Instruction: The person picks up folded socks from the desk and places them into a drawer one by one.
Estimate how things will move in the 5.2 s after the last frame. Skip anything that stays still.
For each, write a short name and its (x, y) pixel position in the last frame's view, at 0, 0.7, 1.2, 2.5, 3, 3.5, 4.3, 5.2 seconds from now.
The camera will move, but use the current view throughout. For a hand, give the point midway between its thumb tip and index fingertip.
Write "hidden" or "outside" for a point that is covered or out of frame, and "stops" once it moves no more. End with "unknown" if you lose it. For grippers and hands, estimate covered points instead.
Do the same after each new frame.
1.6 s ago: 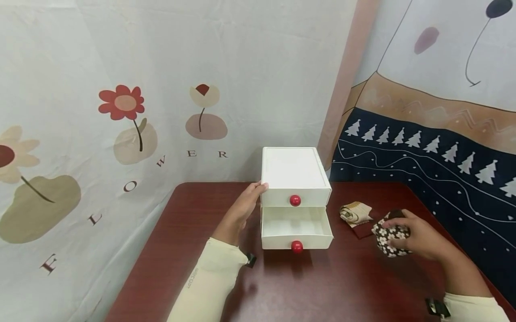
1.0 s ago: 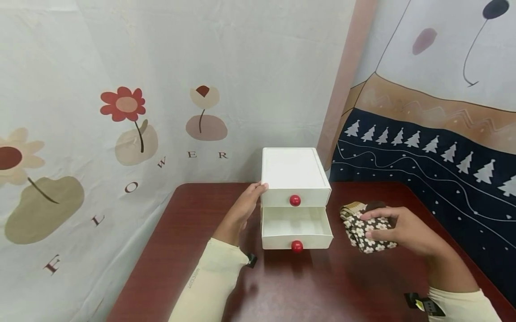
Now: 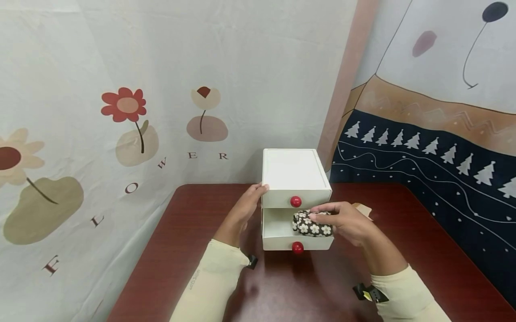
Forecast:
dark floral folded socks: (312, 224) (300, 225) (297, 225) (295, 223) (295, 223) (295, 223) (295, 223) hidden
white drawer with red knob: (298, 241) (298, 241) (298, 241) (298, 241) (298, 241) (298, 241) (296, 231) (294, 218)
right hand: (303, 215) (292, 219) (287, 224) (297, 227) (292, 247) (290, 256) (291, 245) (288, 229)

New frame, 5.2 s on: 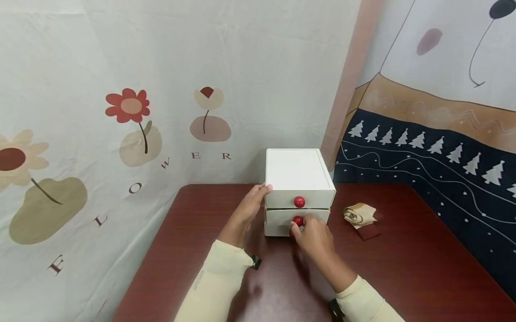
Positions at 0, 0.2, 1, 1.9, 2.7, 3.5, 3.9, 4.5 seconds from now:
white drawer with red knob: (288, 232) (288, 232) (288, 232) (294, 230) (296, 242) (297, 254) stops
right hand: (291, 229) (291, 227) (288, 228) (289, 236) (291, 254) (293, 263) (307, 262) (350, 224)

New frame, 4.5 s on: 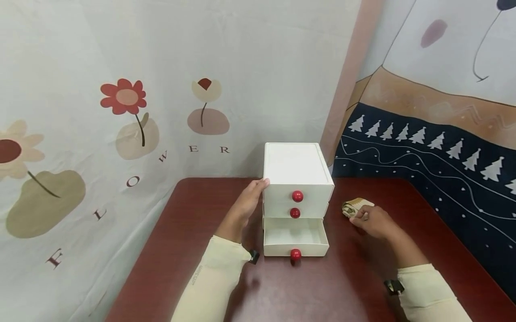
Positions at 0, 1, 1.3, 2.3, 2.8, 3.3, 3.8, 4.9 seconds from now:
beige and maroon folded socks: (356, 208) (350, 212) (349, 214) (352, 224) (353, 224) (339, 230) (317, 235) (290, 230)
right hand: (349, 219) (347, 211) (344, 213) (346, 221) (349, 218) (337, 223) (315, 225) (290, 229)

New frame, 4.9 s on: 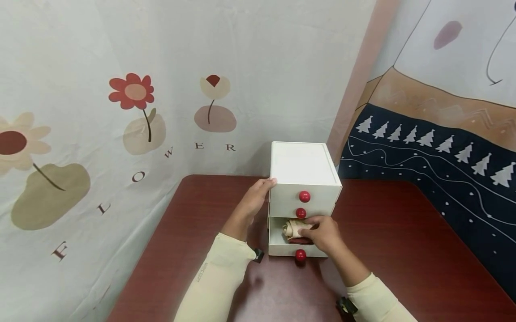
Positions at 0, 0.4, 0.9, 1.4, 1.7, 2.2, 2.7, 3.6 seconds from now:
white drawer with red knob: (301, 250) (301, 250) (301, 250) (301, 250) (301, 249) (299, 242) (298, 231) (298, 225)
right hand: (296, 229) (295, 232) (298, 232) (297, 259) (295, 263) (293, 254) (293, 244) (293, 236)

